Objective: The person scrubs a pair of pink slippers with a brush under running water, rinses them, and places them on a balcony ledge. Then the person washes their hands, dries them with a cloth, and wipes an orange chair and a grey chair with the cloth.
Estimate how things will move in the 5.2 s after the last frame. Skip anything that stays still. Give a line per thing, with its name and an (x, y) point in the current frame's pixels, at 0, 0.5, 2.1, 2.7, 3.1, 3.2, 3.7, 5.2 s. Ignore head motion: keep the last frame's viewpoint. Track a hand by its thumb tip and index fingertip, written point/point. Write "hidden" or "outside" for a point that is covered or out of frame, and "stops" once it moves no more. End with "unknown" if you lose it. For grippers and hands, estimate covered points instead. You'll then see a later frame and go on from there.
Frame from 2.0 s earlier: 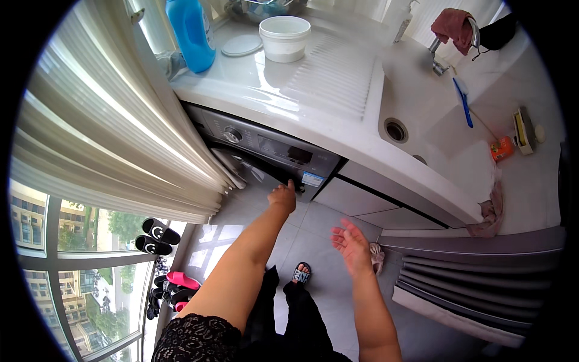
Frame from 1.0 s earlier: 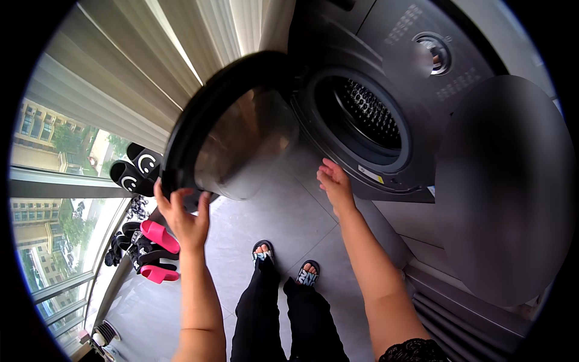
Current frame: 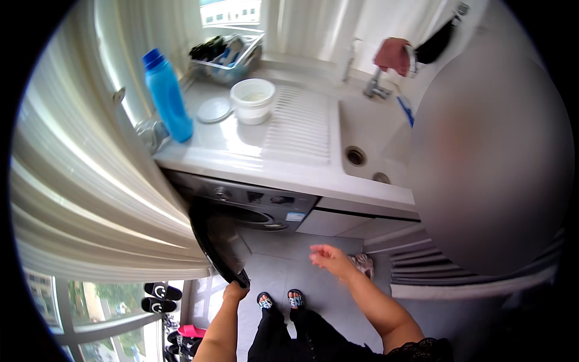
round black washing machine door: (220, 243) (223, 218) stops
left hand: (248, 289)/(237, 286) (339, 164)/(340, 159) (379, 144)/(382, 147) (376, 131)/(382, 135) (376, 136)/(380, 142) (374, 131)/(379, 134) (368, 121)/(374, 126) (375, 144)/(372, 150)
right hand: (312, 258)/(310, 249) (396, 148)/(394, 140) (418, 155)/(412, 156) (388, 140)/(385, 137) (419, 165)/(412, 169) (406, 162)/(401, 167) (380, 122)/(378, 126) (366, 134)/(359, 133)

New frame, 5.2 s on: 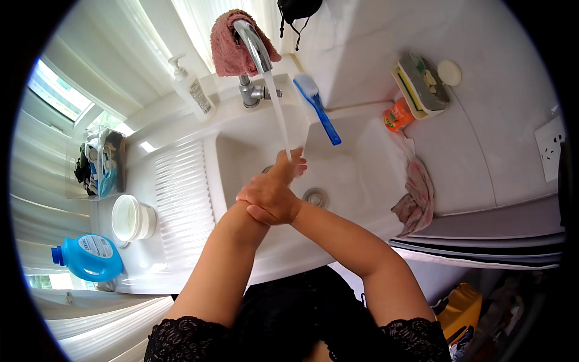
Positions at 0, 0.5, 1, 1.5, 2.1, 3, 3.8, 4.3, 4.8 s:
left hand: (297, 148)/(298, 155) (290, 156)/(292, 152) (276, 142)/(289, 133) (270, 117)/(269, 117) (266, 154)/(271, 154) (285, 148)/(293, 150) (268, 130)/(272, 124) (285, 170)/(278, 158) (265, 155)/(271, 155)
right hand: (248, 205)/(242, 200) (295, 146)/(286, 155) (314, 141)/(287, 139) (240, 188)/(252, 185) (295, 133)/(286, 140) (294, 105)/(291, 107) (284, 113)/(282, 123) (314, 182)/(311, 164) (305, 192)/(306, 172)

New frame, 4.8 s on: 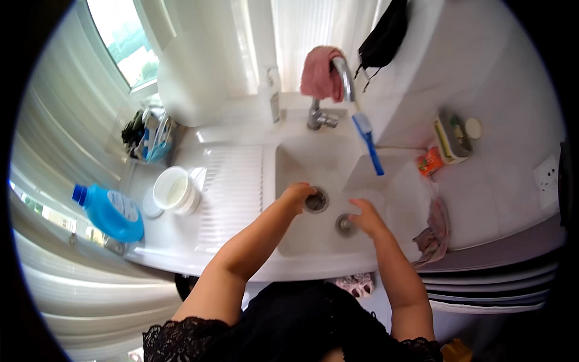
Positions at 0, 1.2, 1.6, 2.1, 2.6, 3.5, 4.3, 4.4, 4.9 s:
grey and pink cloth: (433, 232) (439, 234) (396, 249) (400, 277) (398, 282) (422, 230) outside (418, 358) outside
left hand: (318, 171)/(321, 173) (360, 211)/(361, 211) (423, 237)/(444, 254) (421, 269)/(426, 267) (416, 281)/(413, 270) (440, 154)/(435, 152) outside/(393, 361) (384, 358)/(389, 350) outside
right hand: (345, 210)/(347, 194) (445, 229)/(453, 233) (453, 163)/(441, 180) (436, 254)/(436, 247) (406, 238)/(395, 232) (430, 216)/(420, 209) outside outside outside

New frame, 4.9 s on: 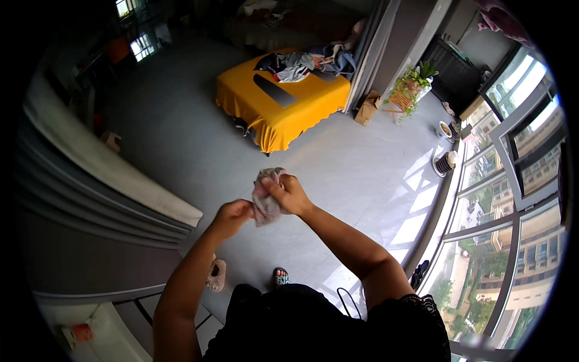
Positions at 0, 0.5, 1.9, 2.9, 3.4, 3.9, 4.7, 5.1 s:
grey and pink cloth: (267, 195) (221, 106) (152, 32) (149, 22) (146, 18) (129, 29) (118, 38) (124, 42)
left hand: (247, 207)/(256, 205) (224, 90)/(243, 84) (144, 27)/(150, 27) (147, 21)/(149, 22) (148, 19)/(147, 17) (126, 34)/(125, 34) (109, 46)/(109, 44) (109, 46)/(110, 46)
right hand: (260, 186)/(260, 194) (220, 60)/(211, 73) (155, 26)/(149, 31) (151, 20)/(150, 22) (146, 16)/(144, 20) (130, 26)/(128, 29) (117, 38)/(117, 40) (122, 42)/(122, 44)

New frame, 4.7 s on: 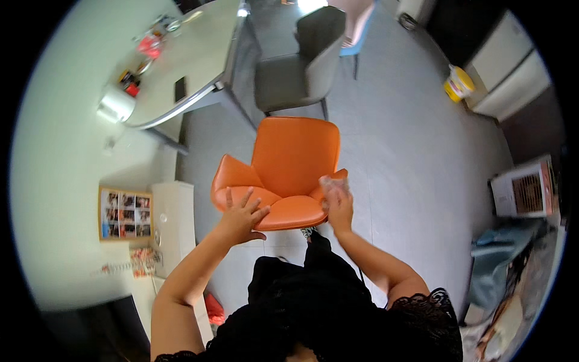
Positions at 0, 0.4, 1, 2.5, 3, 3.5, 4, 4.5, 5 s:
grey and pink cloth: (334, 190) (350, 194) (311, 216) (350, 172) (320, 217) (325, 221) (323, 217) (291, 230) (271, 229)
left hand: (264, 238)/(267, 208) (268, 236)/(271, 210) (275, 241)/(293, 206) (282, 230)/(291, 202) (292, 227)/(307, 207) (335, 239)/(351, 222) (336, 243)/(348, 222) (340, 235)/(351, 223) (341, 226)/(350, 218)
right hand: (330, 187)/(325, 185) (343, 201)/(338, 196) (305, 216)/(309, 210) (342, 180)/(342, 177) (308, 218)/(318, 215) (326, 218)/(323, 215) (323, 214)/(321, 211) (281, 230)/(290, 225) (266, 232)/(271, 236)

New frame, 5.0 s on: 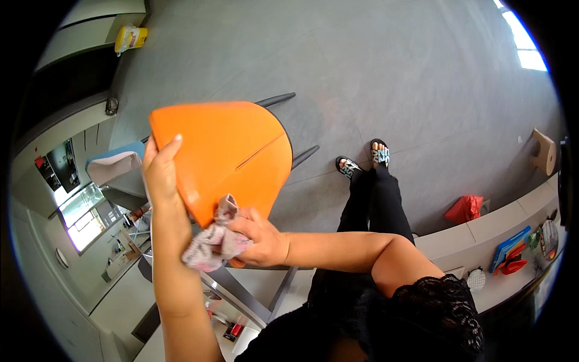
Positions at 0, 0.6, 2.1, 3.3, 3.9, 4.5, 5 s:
grey and pink cloth: (215, 241) (245, 193) (274, 196) (226, 249) (270, 282) (254, 266) (274, 190)
left hand: (176, 134)/(173, 121) (165, 139)/(161, 129) (154, 130)/(164, 128) (166, 109)/(171, 105) (261, 282)/(248, 264) (245, 262)/(248, 261) (271, 191)/(272, 187)
right hand: (232, 241)/(227, 237) (253, 187)/(249, 179) (268, 202)/(267, 205) (233, 255)/(221, 246) (282, 289)/(265, 287) (251, 267)/(220, 256) (250, 248)/(229, 234)

